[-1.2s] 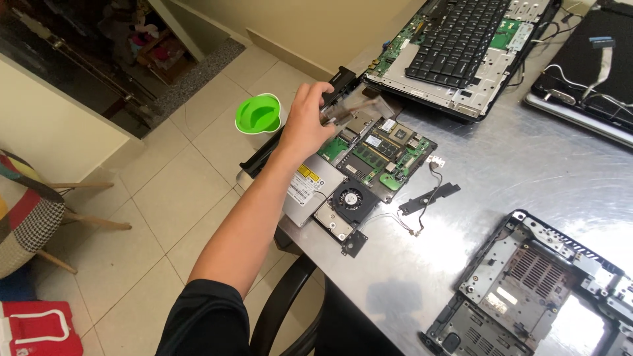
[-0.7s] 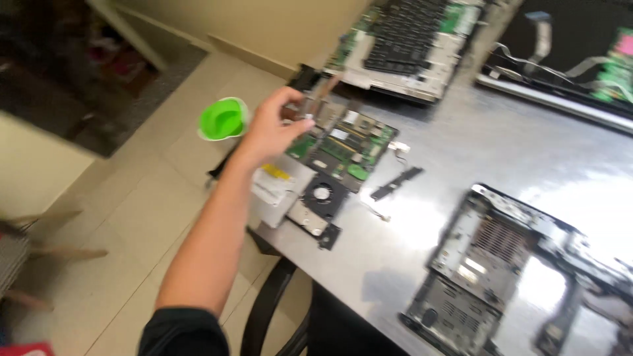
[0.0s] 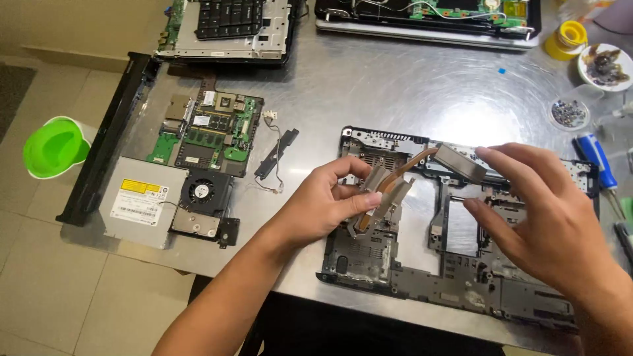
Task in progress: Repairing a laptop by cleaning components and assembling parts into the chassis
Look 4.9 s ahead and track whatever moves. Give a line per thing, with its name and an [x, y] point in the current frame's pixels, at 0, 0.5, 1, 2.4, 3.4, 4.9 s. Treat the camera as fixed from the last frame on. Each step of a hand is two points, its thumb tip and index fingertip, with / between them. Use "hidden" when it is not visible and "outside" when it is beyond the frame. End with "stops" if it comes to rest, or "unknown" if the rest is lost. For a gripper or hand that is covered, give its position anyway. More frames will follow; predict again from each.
copper heat pipe heatsink: [401, 176] [406, 191] [425, 165] [302, 89] [291, 86] [291, 86]
left hand: [378, 199]/[374, 184] [387, 218]/[381, 199] [332, 181]/[326, 163] [302, 189]/[294, 176] [168, 151]/[162, 136] [128, 128]/[117, 119]
right hand: [470, 204]/[483, 150] [450, 182]/[452, 155] [475, 160]/[484, 118] [329, 71]/[323, 58] [372, 103]/[364, 84] [429, 145]/[425, 124]

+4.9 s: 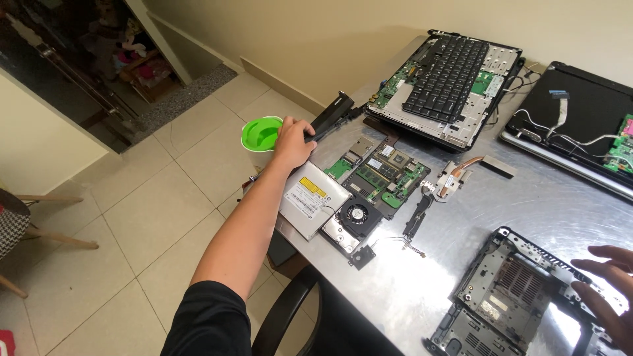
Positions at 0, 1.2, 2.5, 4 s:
long black plastic hinge cover: [305, 138] [526, 223] [508, 232] [306, 144]
left hand: [315, 143]/[313, 135] [511, 245]/[500, 232] [523, 261]/[512, 202] [322, 146]/[322, 133]
right hand: [578, 285]/[580, 263] [547, 233]/[540, 235] [511, 224]/[515, 236] [548, 293]/[541, 287]

